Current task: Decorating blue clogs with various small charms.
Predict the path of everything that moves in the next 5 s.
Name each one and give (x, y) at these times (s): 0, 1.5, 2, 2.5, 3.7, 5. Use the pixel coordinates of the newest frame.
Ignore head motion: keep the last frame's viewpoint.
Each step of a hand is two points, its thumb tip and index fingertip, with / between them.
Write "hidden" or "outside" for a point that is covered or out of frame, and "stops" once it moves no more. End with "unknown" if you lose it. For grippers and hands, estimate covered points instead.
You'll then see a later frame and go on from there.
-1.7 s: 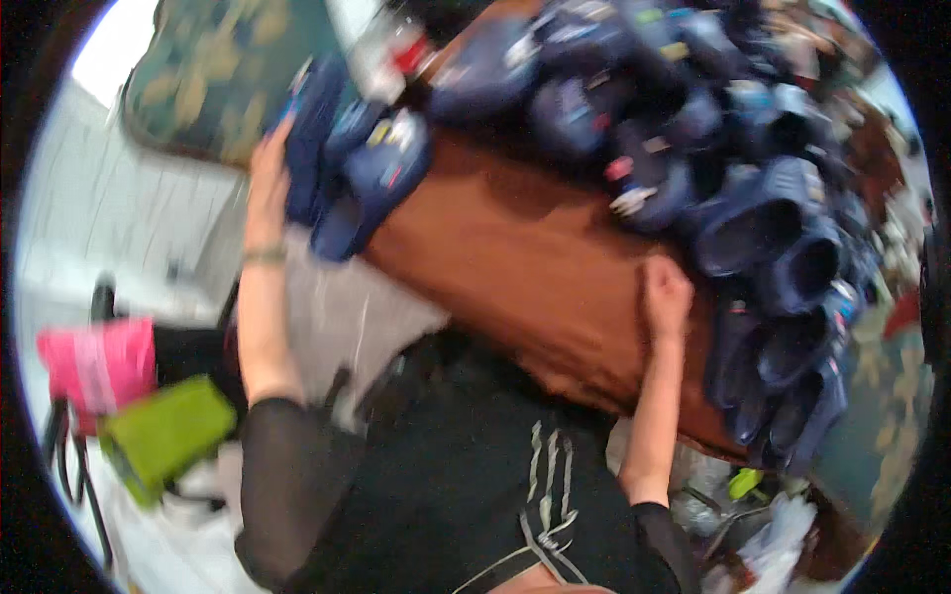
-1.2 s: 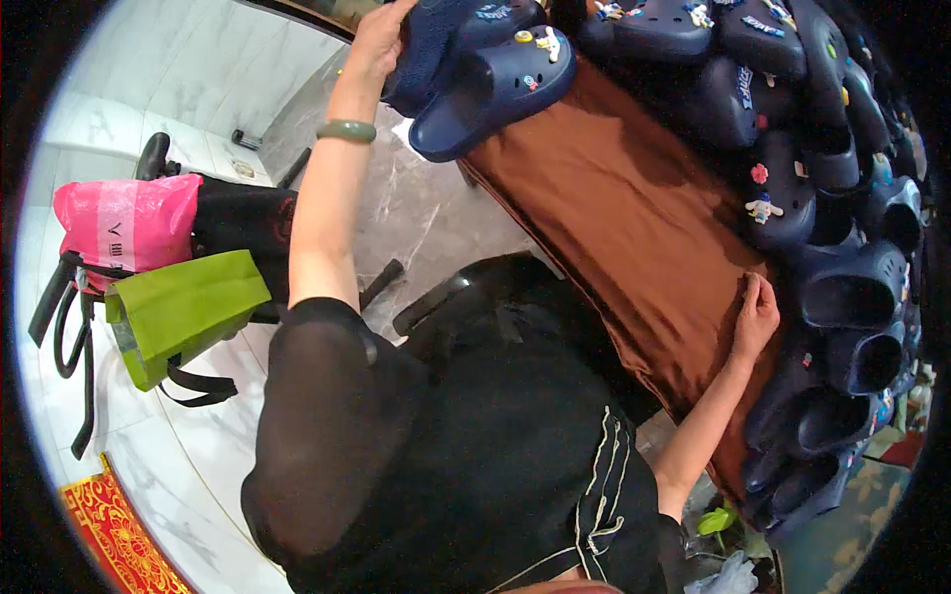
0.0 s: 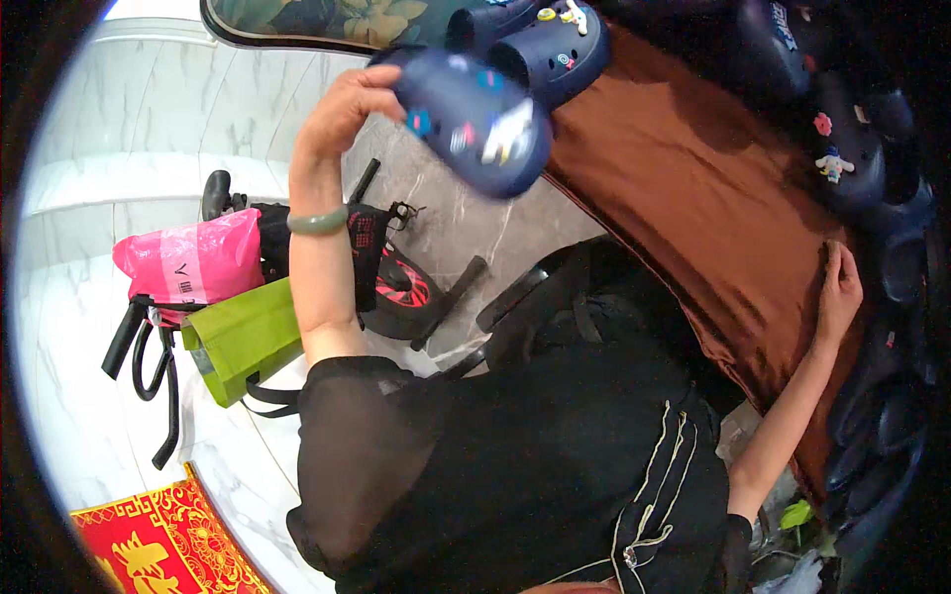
navy clog with flower, heart and dog charms: (464, 122) (461, 145) (477, 116) (480, 105) stops
left hand: (396, 108)/(416, 91) (428, 109)/(442, 99) (476, 58)/(487, 51) (525, 43)/(534, 22) unknown
right hand: (835, 249)/(833, 243) (617, 40)/(622, 18) (602, 33)/(598, 8) (684, 166)/(693, 150) (807, 229)/(806, 226) (818, 229)/(825, 213)

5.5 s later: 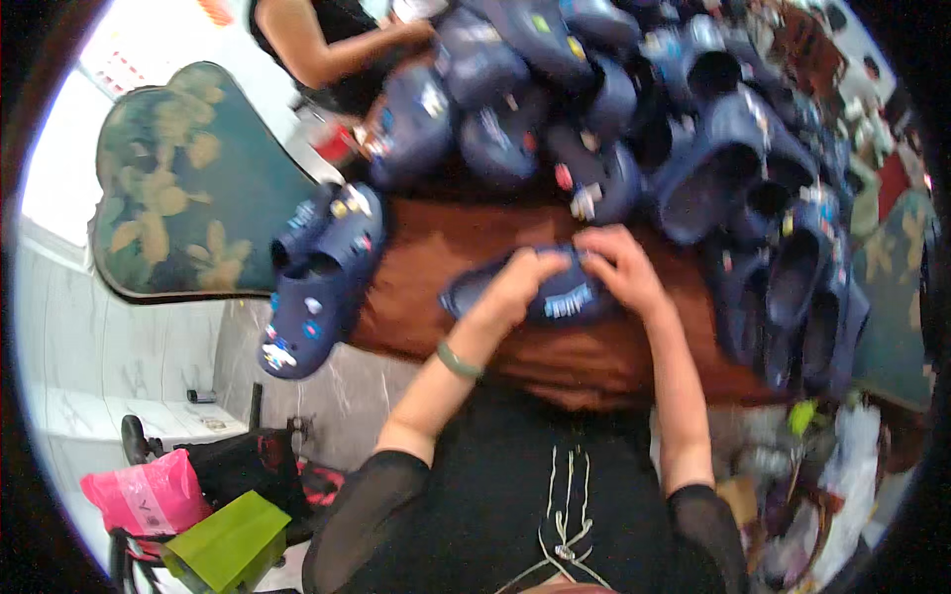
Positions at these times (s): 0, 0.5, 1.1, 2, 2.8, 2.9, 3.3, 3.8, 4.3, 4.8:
navy clog with Alice charm: (538, 290) (536, 288) (547, 272) (550, 273) (545, 268) (549, 273) (545, 267) (544, 287) (534, 290) (536, 297)
blue Alice lettering charm: (568, 303) (568, 303) (568, 303) (593, 309) (609, 299) (591, 319) (580, 289) (577, 299) (573, 310) (574, 318)
small blue charm: hidden hidden (615, 272) hidden (669, 300) stops
left hand: (569, 259)/(582, 264) (574, 263)/(576, 268) (575, 246)/(574, 262) (572, 253)/(581, 266) (526, 227)/(561, 251) (538, 234)/(572, 254) (547, 233)/(571, 260) (588, 293)/(584, 285) (564, 304)/(564, 291) (565, 316)/(563, 295)
right hand: (590, 260)/(587, 243) (594, 228)/(598, 234) (619, 272)/(616, 264) (601, 310)/(609, 300) (612, 304)/(616, 294) (597, 316)/(600, 307) (582, 295)/(592, 284) (585, 296)/(597, 284) (652, 299)/(657, 293) (653, 282)/(657, 273)

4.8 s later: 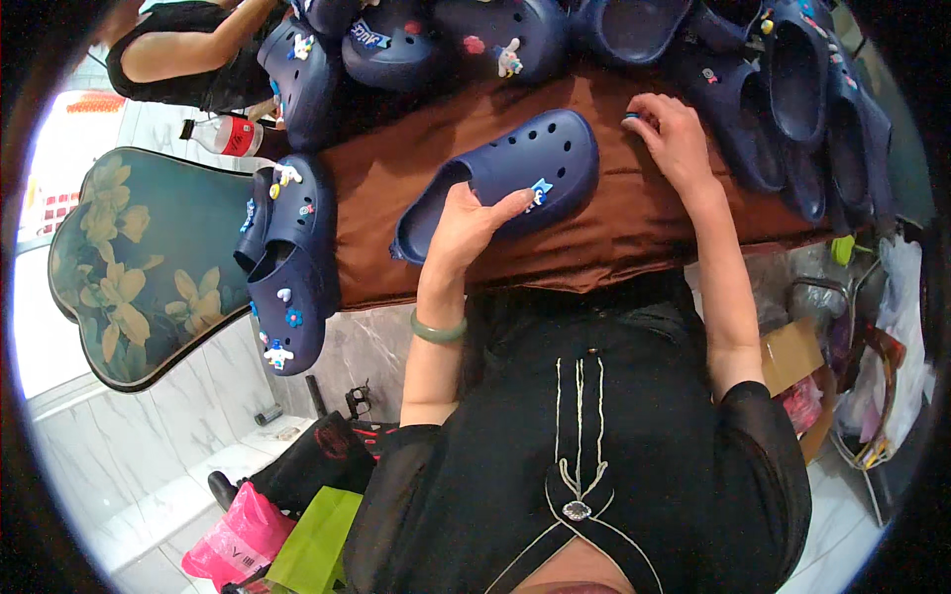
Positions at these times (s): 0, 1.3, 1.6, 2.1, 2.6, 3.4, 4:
navy clog with Alice charm: (501, 184) (480, 198) (479, 189) (498, 185) (492, 186) (491, 187) (515, 183)
round teal and pink charm: (632, 117) (512, 139) stops
small blue charm: (650, 138) (650, 138) (650, 138) (653, 136) (567, 140) (566, 143) hidden
left hand: (531, 195)/(523, 171) (539, 201)/(529, 170) (530, 201)/(524, 172) (531, 198)/(521, 166) (534, 199)/(523, 165) (534, 193)/(529, 166) (555, 198)/(548, 193)
right hand: (628, 122)/(629, 111) (523, 147)/(525, 132) (507, 176)/(516, 155) (655, 138)/(662, 119) (582, 149)/(582, 136) (580, 168)/(568, 150) (595, 137)/(579, 103)

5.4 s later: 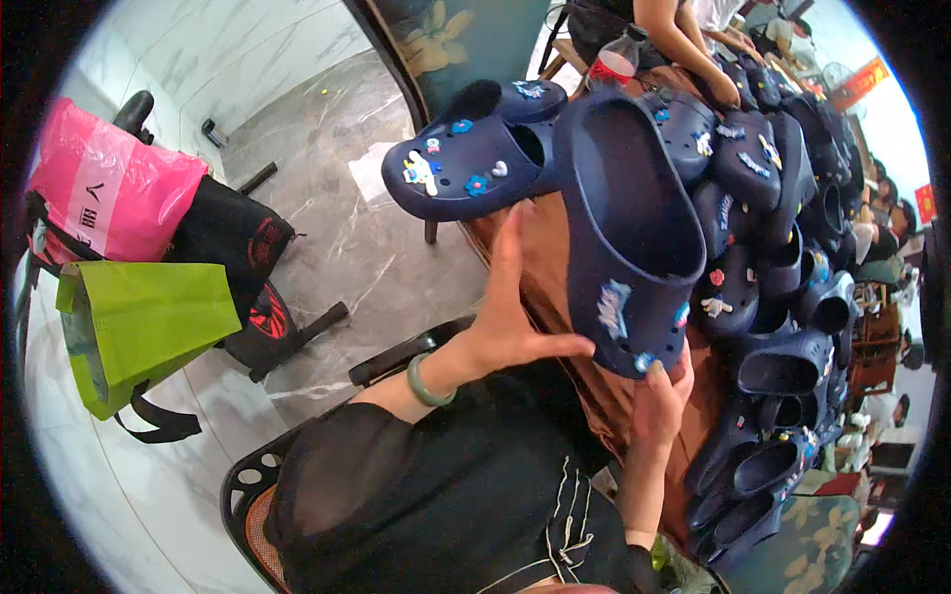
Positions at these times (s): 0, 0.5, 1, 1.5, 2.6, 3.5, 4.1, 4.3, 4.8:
navy clog with Alice charm: (627, 230) (345, 139) (389, 160) (437, 131) (415, 131) (421, 114) (423, 133) (427, 132) (458, 114)
left hand: (588, 348)/(525, 210) (264, 212)/(312, 168) (305, 190)/(316, 179) (345, 135)/(364, 128) (370, 115)/(384, 109) (365, 99)/(392, 108) (381, 106)/(407, 108) (389, 107)/(411, 108) (354, 104)/(365, 90)
right hand: (645, 362)/(660, 313) (501, 163)/(522, 142) (513, 162)/(529, 177) (524, 102)/(521, 95) (494, 98)/(498, 94) (529, 131)/(527, 125) (502, 109)/(508, 96) (501, 109)/(509, 97) (578, 240)/(588, 224)

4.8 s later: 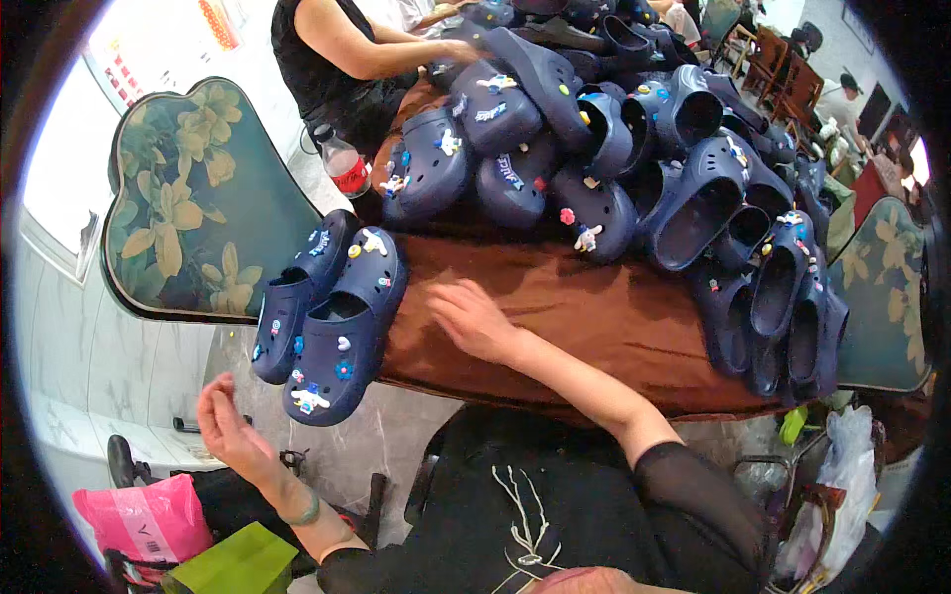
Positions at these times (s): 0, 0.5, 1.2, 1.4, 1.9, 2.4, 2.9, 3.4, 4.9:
navy clog with white dog and round charms: (698, 203) (698, 203) (691, 187) (708, 208) (577, 343) (565, 339) (574, 342) (566, 339) (547, 349)
white long-eared dog charm: hidden hidden (746, 165) (746, 165) (746, 165) (696, 226) (643, 281) (643, 290) (637, 300)
left hand: (221, 393)/(219, 377) (605, 366)/(612, 350) (735, 187)/(728, 186) (713, 221)/(718, 218) (596, 337)/(605, 327) (600, 334)/(607, 319) (602, 334)/(611, 319) (602, 339)/(609, 323) (558, 337)/(560, 342)
right hand: (435, 319)/(430, 302) (636, 355)/(640, 357) (633, 356)/(636, 356) (632, 354)/(635, 353) (672, 323)/(667, 316) (619, 301)/(622, 287) (636, 285)/(639, 267) (622, 328)/(617, 315) (638, 311)/(647, 297)

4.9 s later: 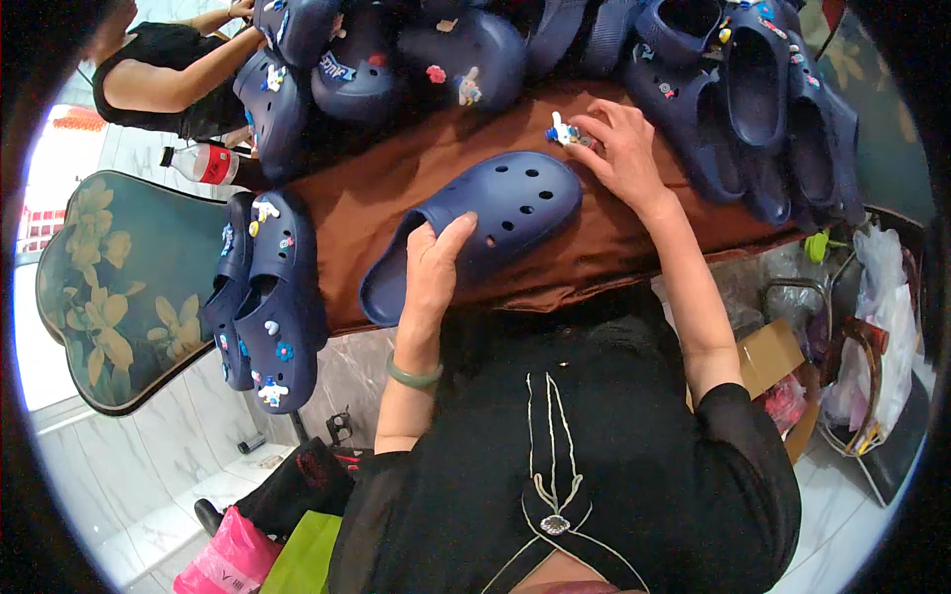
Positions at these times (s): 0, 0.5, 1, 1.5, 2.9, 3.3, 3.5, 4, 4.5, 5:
navy clog with white dog and round charms: (473, 230) (465, 229) (466, 227) (470, 224) (476, 223) (464, 237) (460, 236) (459, 245) (312, 263) (234, 289)
white long-eared dog charm: (563, 132) (526, 167) (518, 171) (524, 161) (524, 161) (524, 161) (524, 161) (524, 161) (524, 161) hidden
small white figure charm: hidden hidden hidden (624, 146) (518, 239) (518, 239) (518, 239) (518, 239) (518, 239) hidden
round teal and pink charm: (536, 211) (536, 211) (536, 211) (536, 211) (536, 211) (539, 163) (471, 206) (434, 237) (378, 211) hidden
left hand: (468, 215)/(480, 218) (475, 217)/(486, 213) (482, 218)/(492, 211) (476, 209)/(485, 203) (517, 245)/(512, 213) (515, 255)/(511, 211) (523, 254)/(506, 206) (531, 252)/(526, 234) (349, 263)/(338, 212) (191, 294)/(196, 289)
right hand: (578, 143)/(583, 123) (549, 176)/(540, 157) (548, 173)/(543, 162) (626, 150)/(627, 132) (589, 163)/(585, 146) (567, 170)/(549, 155) (517, 218)/(492, 194) (508, 218)/(489, 204) (617, 131)/(604, 116) (472, 265)/(442, 238)

